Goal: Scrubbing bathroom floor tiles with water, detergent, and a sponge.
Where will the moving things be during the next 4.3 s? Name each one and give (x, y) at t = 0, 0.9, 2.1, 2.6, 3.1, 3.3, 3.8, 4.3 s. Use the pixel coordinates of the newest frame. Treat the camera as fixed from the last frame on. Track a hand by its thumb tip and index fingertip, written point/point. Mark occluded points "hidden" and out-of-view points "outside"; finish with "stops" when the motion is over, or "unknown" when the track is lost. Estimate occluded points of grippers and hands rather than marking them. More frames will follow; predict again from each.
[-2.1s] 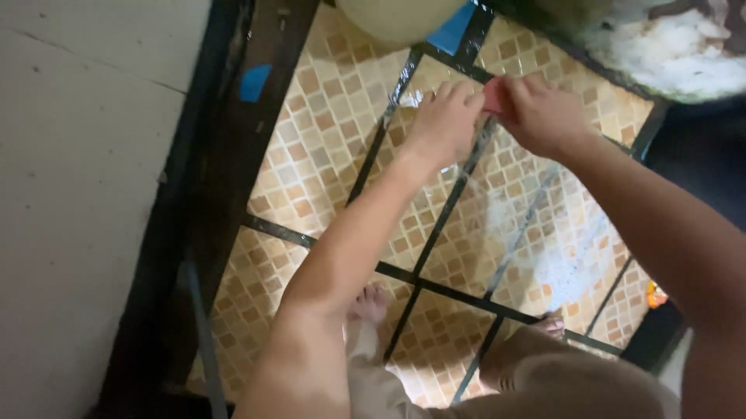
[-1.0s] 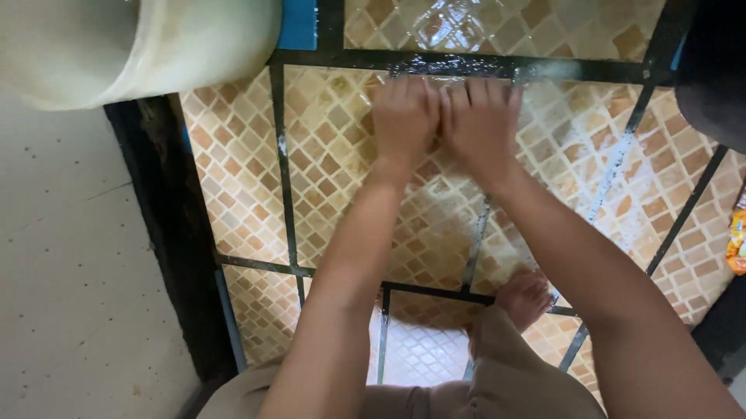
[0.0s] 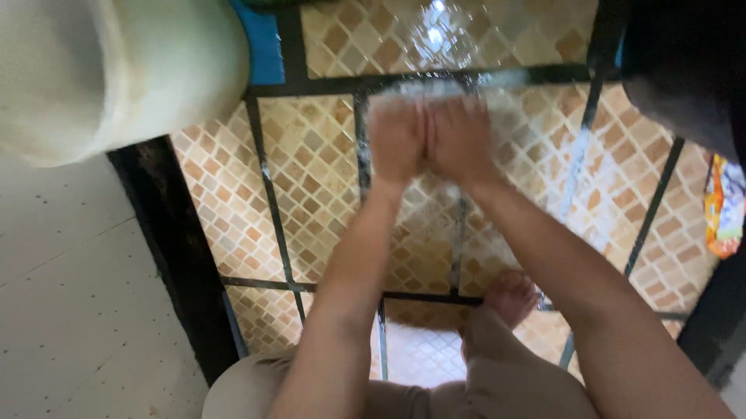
red scrub brush: (424, 126) (451, 201) (430, 90) (475, 189) (523, 193) (531, 186) (523, 202) (509, 78)
left hand: (414, 107)/(416, 116) (441, 182)/(437, 193) (431, 73)/(426, 91) (476, 169)/(469, 171) (532, 173)/(517, 171) (534, 174)/(521, 172) (526, 184)/(514, 177) (499, 74)/(493, 73)
right hand: (431, 134)/(436, 118) (451, 193)/(458, 192) (429, 79)/(444, 88) (477, 180)/(484, 183) (529, 166)/(528, 179) (534, 162)/(538, 174) (532, 174)/(532, 186) (531, 55)/(526, 70)

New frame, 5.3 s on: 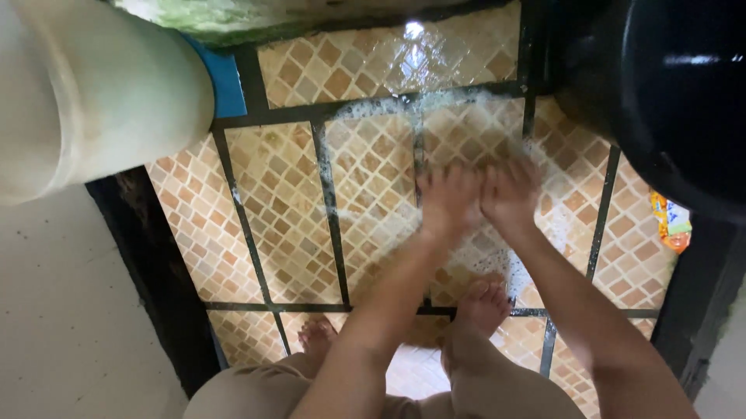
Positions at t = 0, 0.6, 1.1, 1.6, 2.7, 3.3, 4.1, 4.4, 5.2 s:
red scrub brush: (483, 189) (443, 106) (448, 207) (430, 214) (462, 182) (479, 228) (470, 252) (433, 117) (414, 114)
left hand: (486, 171)/(471, 172) (433, 110)/(432, 106) (441, 197)/(432, 192) (429, 202)/(419, 197) (459, 176)/(449, 170) (474, 218)/(465, 213) (472, 251)/(464, 250) (430, 112)/(419, 109) (412, 109)/(402, 105)
right hand: (489, 167)/(489, 172) (454, 93)/(455, 101) (446, 187)/(458, 201) (429, 194)/(439, 201) (464, 157)/(472, 163) (477, 210)/(485, 220) (471, 238)/(480, 247) (433, 94)/(447, 108) (422, 96)/(427, 101)

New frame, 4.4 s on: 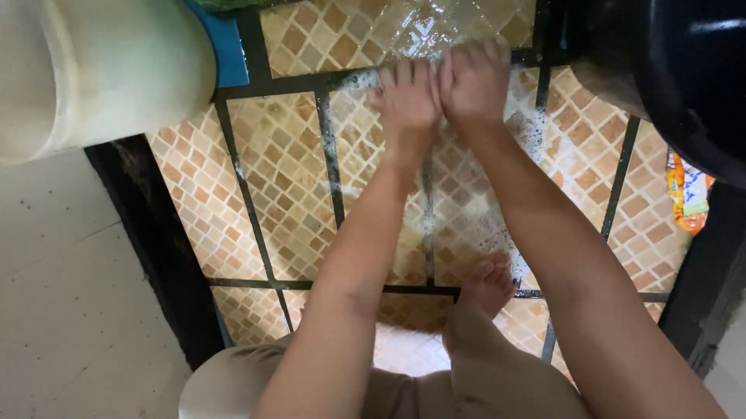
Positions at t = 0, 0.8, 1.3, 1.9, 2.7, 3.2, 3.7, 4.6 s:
red scrub brush: (439, 84) (420, 81) (444, 203) (444, 207) (466, 208) (464, 195) (462, 180) (454, 170)
left hand: (436, 78)/(425, 75) (418, 75)/(407, 71) (437, 187)/(428, 187) (439, 198)/(430, 210) (461, 202)/(455, 196) (454, 174)/(447, 175) (459, 163)/(446, 163) (444, 179)/(440, 166)
right hand: (440, 59)/(454, 75) (429, 60)/(433, 67) (445, 179)/(456, 189) (445, 190)/(455, 196) (465, 191)/(472, 199) (421, 194)/(435, 204) (346, 269)/(347, 270) (443, 149)/(446, 149)

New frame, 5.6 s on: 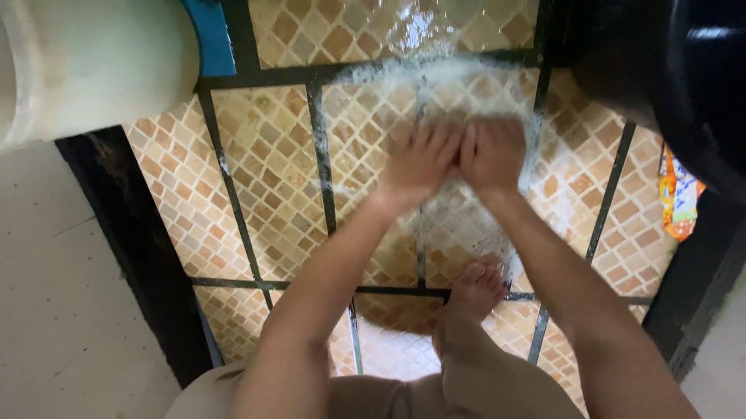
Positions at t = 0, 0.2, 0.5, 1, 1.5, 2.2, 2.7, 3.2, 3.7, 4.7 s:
red scrub brush: (458, 149) (461, 166) (462, 73) (450, 145) (438, 208) (418, 156) (433, 117) (495, 157) (462, 222) (356, 130)
left hand: (459, 159)/(461, 124) (454, 171)/(457, 140) (453, 90)/(457, 56) (442, 158)/(445, 127) (426, 214)/(433, 190) (415, 171)/(413, 138) (417, 131)/(428, 100) (487, 158)/(487, 139) (444, 225)/(455, 199) (348, 134)/(342, 106)
right hand: (469, 123)/(476, 140) (466, 137)/(473, 148) (470, 38)/(482, 55) (457, 123)/(463, 140) (438, 192)/(447, 200) (421, 141)/(431, 147) (442, 107)/(442, 105) (496, 137)/(505, 123) (458, 205)/(468, 208) (344, 128)/(358, 110)

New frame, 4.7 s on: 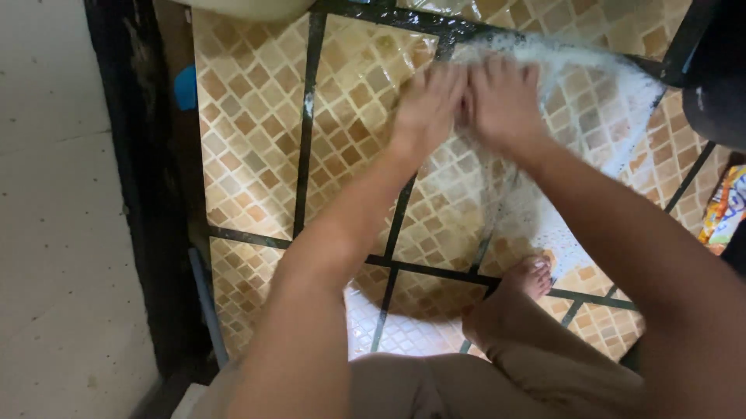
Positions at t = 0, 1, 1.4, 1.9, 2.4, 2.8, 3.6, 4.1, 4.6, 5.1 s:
red scrub brush: (465, 99) (413, 174) (398, 108) (391, 73) (370, 120) (371, 174) (356, 193) (371, 109) (376, 180) (405, 126)
left hand: (450, 102)/(458, 71) (400, 180)/(407, 154) (371, 142)/(392, 88) (379, 78)/(379, 48) (363, 130)/(364, 88) (365, 181)/(363, 144) (342, 168)/(336, 171) (368, 82)/(355, 83) (366, 156)/(356, 153) (398, 108)/(388, 114)
right hand: (459, 93)/(471, 79) (415, 166)/(422, 165) (399, 103)/(408, 98) (387, 62)/(400, 56) (370, 124)/(380, 102) (372, 169)/(378, 154) (356, 193)/(369, 184) (370, 101)/(376, 102) (368, 183)/(380, 171) (402, 136)/(407, 107)

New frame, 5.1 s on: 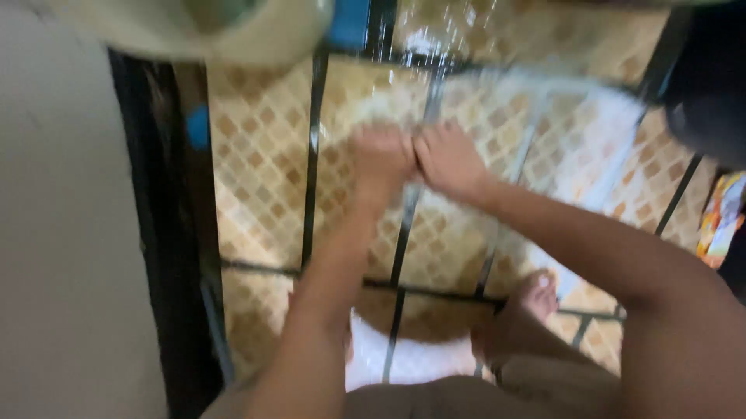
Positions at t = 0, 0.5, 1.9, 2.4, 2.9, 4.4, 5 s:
red scrub brush: (414, 154) (501, 124) (585, 136) (558, 208) (578, 173) (576, 129) (558, 193)
left hand: (406, 137)/(397, 144) (504, 96)/(489, 100) (585, 119)/(570, 121) (566, 191)/(555, 194) (586, 144)/(567, 155) (570, 138)/(579, 107) (552, 199)/(566, 174)
right hand: (412, 163)/(415, 137) (494, 125)/(507, 104) (595, 122)/(595, 140) (564, 194)/(563, 205) (590, 168)/(577, 179) (586, 114)/(585, 115) (559, 184)/(563, 187)

